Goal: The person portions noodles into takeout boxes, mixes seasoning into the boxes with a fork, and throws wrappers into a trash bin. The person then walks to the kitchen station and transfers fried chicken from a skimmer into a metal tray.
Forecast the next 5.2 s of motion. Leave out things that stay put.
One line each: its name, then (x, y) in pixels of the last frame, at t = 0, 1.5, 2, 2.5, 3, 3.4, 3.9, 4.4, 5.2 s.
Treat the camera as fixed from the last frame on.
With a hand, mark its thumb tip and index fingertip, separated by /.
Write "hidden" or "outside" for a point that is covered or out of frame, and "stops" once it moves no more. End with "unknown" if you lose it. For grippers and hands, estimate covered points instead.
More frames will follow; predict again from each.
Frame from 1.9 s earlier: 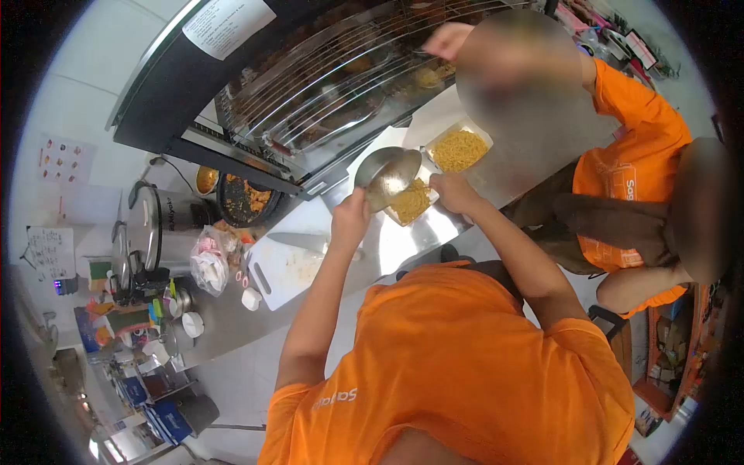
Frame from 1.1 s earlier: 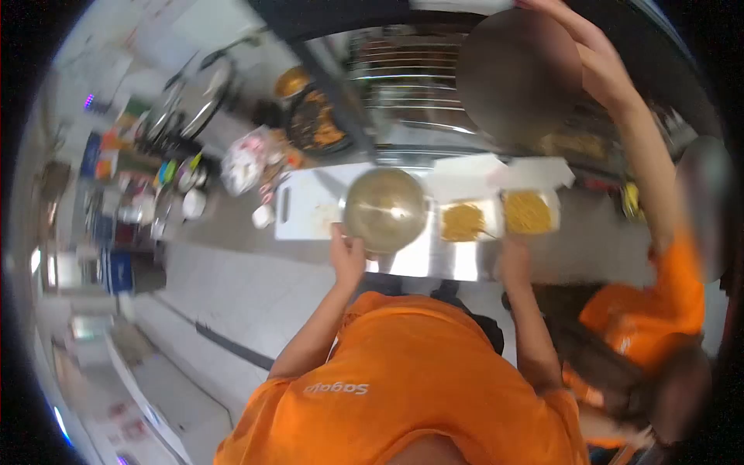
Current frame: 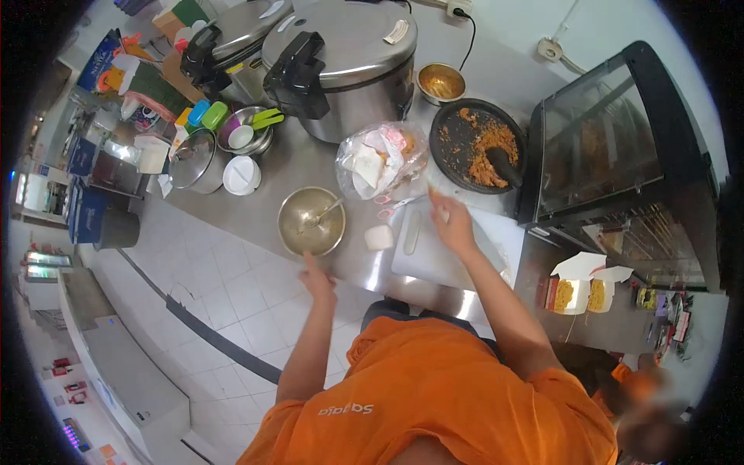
orange seasoning packet: (435, 198) (388, 236) (381, 206) (373, 190) (370, 176) (357, 175) (511, 253) (584, 297) (581, 295)
pink-handled scissors: (392, 206) (440, 220) (429, 242) (406, 217) (395, 189) (401, 162) (438, 218) (464, 262) (464, 262)
left hand: (315, 253)/(314, 261) (390, 237)/(381, 225) (394, 209)/(375, 198) (390, 197)/(364, 175) (385, 188)/(365, 160) (369, 183)/(355, 169) (514, 236)/(515, 238) (585, 300)/(590, 290) (580, 295)/(588, 289)
right hand: (436, 211)/(437, 201) (439, 230)/(459, 223) (421, 251)/(419, 244) (401, 222)/(401, 222) (385, 189)/(385, 190) (393, 158)/(401, 163) (482, 284)/(482, 282) (589, 310)/(593, 305) (587, 301)/(590, 294)

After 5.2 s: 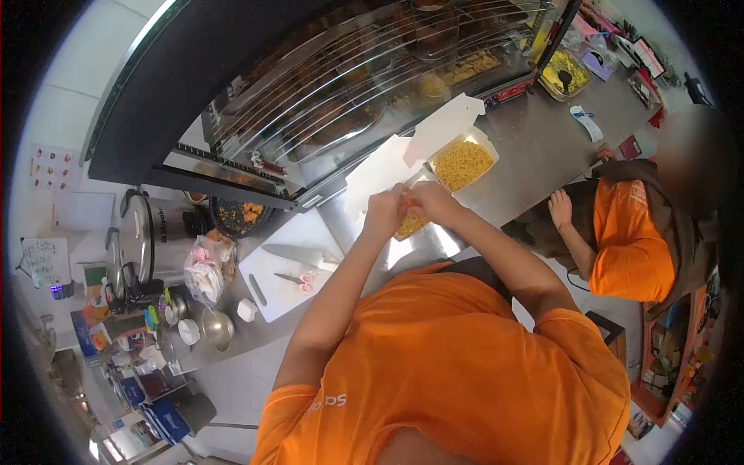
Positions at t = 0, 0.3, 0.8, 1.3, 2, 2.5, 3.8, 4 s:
orange seasoning packet: (408, 205) (412, 208) (414, 213) (422, 209) (414, 208) (408, 209) (420, 196) (268, 266)
left hand: (405, 207)/(406, 192) (389, 209)/(379, 185) (313, 297)/(300, 287) (309, 316)/(303, 306) (305, 325)/(299, 317) (329, 371)/(327, 367) (300, 383)/(302, 383) (296, 385)/(296, 385)
right hand: (411, 207)/(407, 198) (415, 199)/(414, 198) (419, 211)/(420, 204) (432, 206)/(440, 200) (423, 203)/(431, 201) (411, 202)/(426, 201) (421, 198)/(426, 197) (274, 262)/(277, 262)

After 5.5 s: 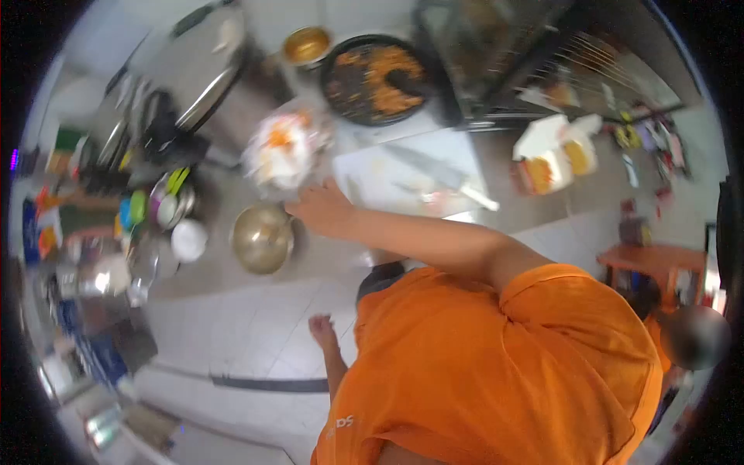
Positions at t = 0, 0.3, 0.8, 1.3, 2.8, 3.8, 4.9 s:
left hand: (326, 316)/(323, 316) (338, 311)/(335, 314) (421, 278)/(416, 281) (424, 293)/(417, 296) stops
right hand: (308, 214)/(303, 208) (574, 166)/(573, 170) (570, 173)/(569, 172) (577, 171)/(575, 170) (561, 172)/(559, 174) stops

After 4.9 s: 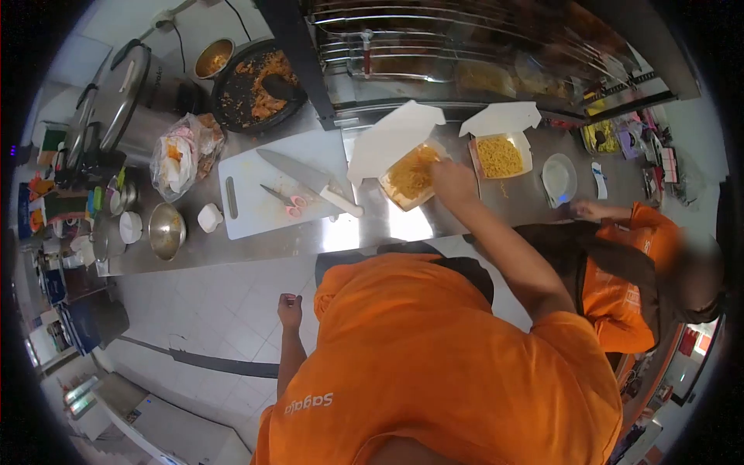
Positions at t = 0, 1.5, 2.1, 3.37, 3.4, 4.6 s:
metal fork: (425, 163) (437, 173) (408, 198) (405, 161) (405, 161) (394, 165)
white takeout box of noodles: (413, 173) (404, 194) (387, 187) (388, 164) stops
left hand: (297, 296)/(292, 297) (262, 276)/(258, 276) (268, 277)/(264, 277) (268, 279)/(264, 280) (268, 280)/(264, 281) (277, 284)/(273, 285)
right hand: (440, 174)/(440, 177) (452, 189)/(451, 191) (418, 212)/(419, 215) (418, 166)/(421, 169) (419, 167)/(422, 169) (409, 169)/(413, 171)

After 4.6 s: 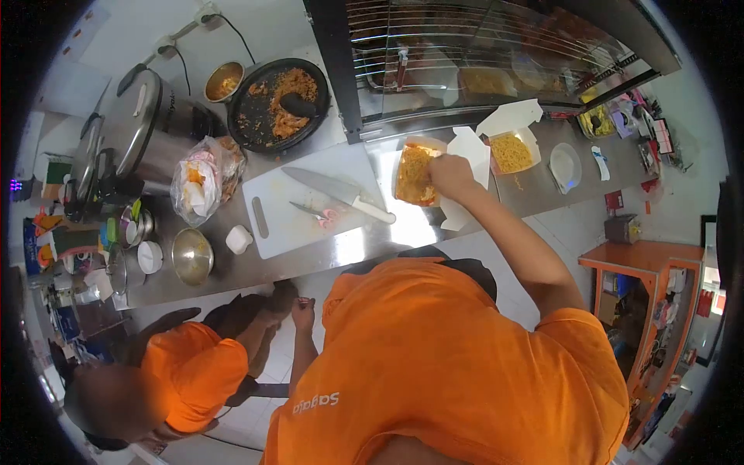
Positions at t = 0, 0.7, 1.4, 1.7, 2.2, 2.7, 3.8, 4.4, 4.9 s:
metal fork: (423, 170) hidden hidden (429, 166) (437, 167) (422, 182) (421, 154) (410, 168) (248, 200)
left hand: (312, 299)/(308, 301) (313, 301)/(307, 304) (319, 318)/(311, 317) (320, 312)/(314, 312) (319, 310)/(314, 311) (318, 314)/(314, 315) (318, 312)/(313, 313) (320, 315)/(316, 316) (319, 339)/(317, 342)
right hand: (437, 173)/(441, 174) (438, 176)/(440, 175) (456, 152)/(460, 155) (444, 163)/(448, 166) (455, 162)/(457, 163) (442, 177)/(445, 177) (441, 156)/(442, 156) (425, 167)/(428, 169) (264, 198)/(265, 194)

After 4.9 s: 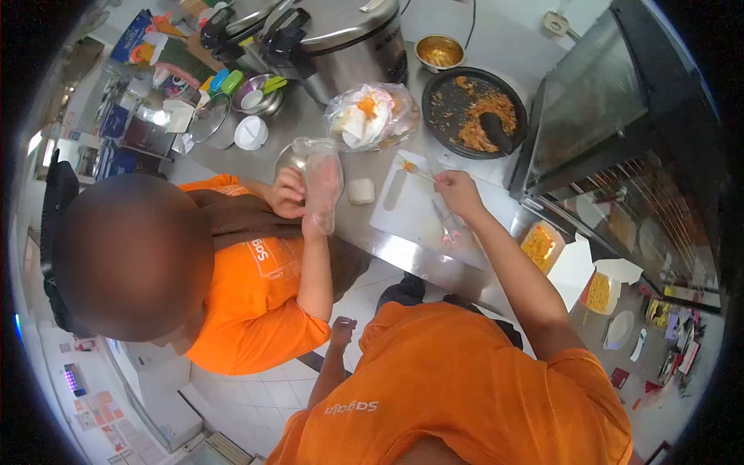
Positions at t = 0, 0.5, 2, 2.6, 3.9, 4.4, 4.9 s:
steel mixing bowl: (293, 160) (293, 160) (293, 160) (293, 160) (289, 200) (267, 212) (282, 146)
metal fork: (418, 172) (475, 210) hidden hidden (366, 238) (295, 219) (304, 145)
left hand: (356, 321)/(351, 322) (374, 231)/(372, 228) (375, 119)/(367, 116) (372, 120)/(362, 121) (281, 230)/(275, 230) (256, 238)/(249, 239) (267, 170)/(262, 169)
right hand: (437, 184)/(437, 180) (488, 229)/(486, 230) (386, 132)/(384, 135) (410, 147)/(412, 153) (384, 264)/(383, 261) (308, 229)/(314, 233) (322, 155)/(319, 162)

